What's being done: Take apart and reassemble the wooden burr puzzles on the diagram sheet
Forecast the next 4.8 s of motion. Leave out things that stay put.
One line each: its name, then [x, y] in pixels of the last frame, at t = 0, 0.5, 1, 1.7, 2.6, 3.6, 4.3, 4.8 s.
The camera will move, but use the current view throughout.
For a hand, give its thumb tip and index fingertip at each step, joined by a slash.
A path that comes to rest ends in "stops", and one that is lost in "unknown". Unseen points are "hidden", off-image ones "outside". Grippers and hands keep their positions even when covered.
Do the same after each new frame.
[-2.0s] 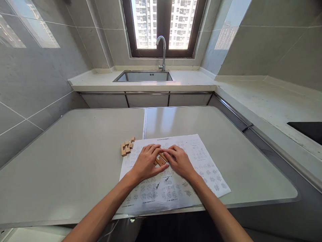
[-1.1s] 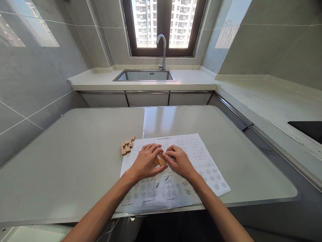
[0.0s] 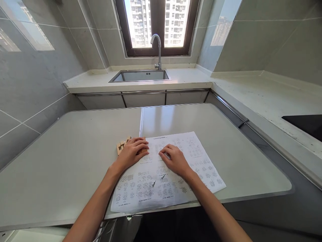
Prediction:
light wooden cross burr puzzle: [121, 146] [121, 146] [121, 146] [121, 146] [123, 143] [118, 143] [116, 139] [112, 140]
flat slotted brown wooden piece: [148, 152] [144, 148] [140, 144] stops
left hand: [149, 152]/[149, 149] [146, 147]/[146, 149] [146, 130]/[139, 123] [132, 123]/[124, 117] [128, 145]/[128, 132] [124, 144]/[121, 136] [120, 141]/[119, 134] [118, 142]/[116, 134]

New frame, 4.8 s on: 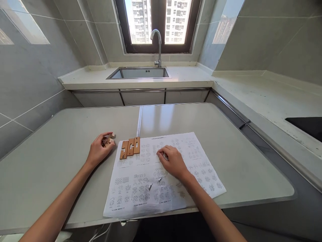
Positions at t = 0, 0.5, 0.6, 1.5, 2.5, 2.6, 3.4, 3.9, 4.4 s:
light wooden cross burr puzzle: [107, 141] [156, 157] [160, 155] [156, 157] [156, 152] [157, 152] stops
left hand: [114, 142]/[112, 134] [160, 159]/[168, 147] [163, 158]/[172, 146] [158, 169]/[154, 151] [159, 157]/[155, 140] [160, 157]/[155, 141] [163, 163]/[158, 145] [164, 166]/[159, 148] [163, 167]/[160, 149]
right hand: [160, 153]/[158, 157] [165, 148]/[162, 150] [169, 144]/[167, 147] [163, 150]/[164, 151] [170, 143]/[170, 143] [169, 144]/[168, 141] [160, 152]/[161, 148] [160, 152]/[162, 150] [162, 151]/[163, 150]

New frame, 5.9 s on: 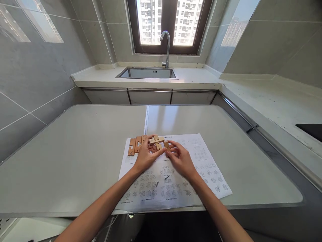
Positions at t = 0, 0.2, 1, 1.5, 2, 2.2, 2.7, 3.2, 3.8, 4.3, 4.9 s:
light wooden cross burr puzzle: [157, 143] [158, 143] [162, 146] [161, 146] [162, 147] [162, 148] [162, 150] stops
left hand: [166, 149]/[158, 138] [167, 150]/[158, 137] [169, 154]/[162, 140] [169, 154]/[161, 141] [169, 157]/[163, 144] [170, 158]/[164, 144] [171, 160]/[165, 147] [171, 160]/[165, 146] [172, 160]/[166, 144] stops
right hand: [166, 150]/[167, 142] [166, 150]/[166, 145] [170, 152]/[167, 147] [169, 150]/[167, 145] [168, 150]/[166, 146] [168, 150]/[166, 146] [167, 152]/[165, 148] [169, 149]/[166, 148] [170, 147]/[167, 149] [171, 146]/[171, 158] [171, 146]/[172, 158]

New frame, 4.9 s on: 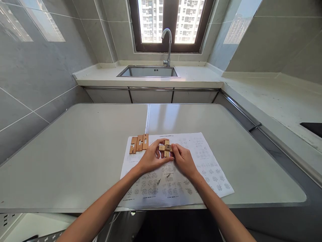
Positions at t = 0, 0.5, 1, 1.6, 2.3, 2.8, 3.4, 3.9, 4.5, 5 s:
light wooden cross burr puzzle: [166, 148] [166, 148] [166, 148] [169, 150] [173, 150] [177, 144] [197, 137] [201, 138] stops
flat notched brown wooden piece: [133, 145] [133, 145] [133, 145] [133, 145] hidden hidden hidden hidden [151, 150] [149, 147]
flat C-shaped brown wooden piece: [139, 143] [139, 143] [139, 143] [139, 143] hidden hidden hidden [157, 150] stops
flat slotted brown wooden piece: [145, 141] [145, 141] [145, 141] [145, 141] [146, 138] [147, 139] [157, 146] [163, 154] stops
left hand: [174, 159]/[169, 142] [174, 159]/[169, 142] [174, 158]/[169, 142] [170, 154]/[165, 140] [150, 140]/[144, 134] [149, 140]/[145, 134] [159, 149]/[159, 138] [161, 146]/[160, 140] [154, 142]/[150, 147] [156, 142]/[151, 147]
right hand: [173, 145]/[173, 156] [173, 144]/[174, 156] [172, 145]/[173, 156] [176, 142]/[177, 154] [175, 142]/[176, 151] [179, 139]/[178, 144] [196, 136]/[199, 142] [191, 139]/[196, 141] [165, 156]/[162, 151] [163, 157]/[163, 150]

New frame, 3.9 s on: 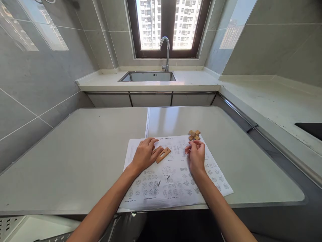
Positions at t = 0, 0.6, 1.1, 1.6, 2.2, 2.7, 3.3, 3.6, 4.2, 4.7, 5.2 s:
flat notched brown wooden piece: hidden [151, 152] [150, 149] [146, 141] [146, 138] [160, 143] [166, 147] stops
flat slotted brown wooden piece: [163, 155] [161, 156] [162, 157] [165, 159] [168, 155] [171, 150] [173, 147] stops
left hand: [161, 148]/[160, 142] [154, 144]/[150, 149] [156, 144]/[152, 149] [146, 137]/[148, 141] [146, 132]/[148, 136] [159, 142]/[164, 142] [164, 146]/[164, 146] stops
right hand: [190, 141]/[195, 143] [165, 158]/[162, 152] [163, 159]/[163, 152] [161, 161]/[165, 162] [164, 157]/[167, 158] [168, 151]/[170, 154] [172, 147]/[170, 152] [175, 145]/[172, 151] [174, 146]/[170, 144] [173, 147]/[170, 141] [173, 148]/[170, 140]

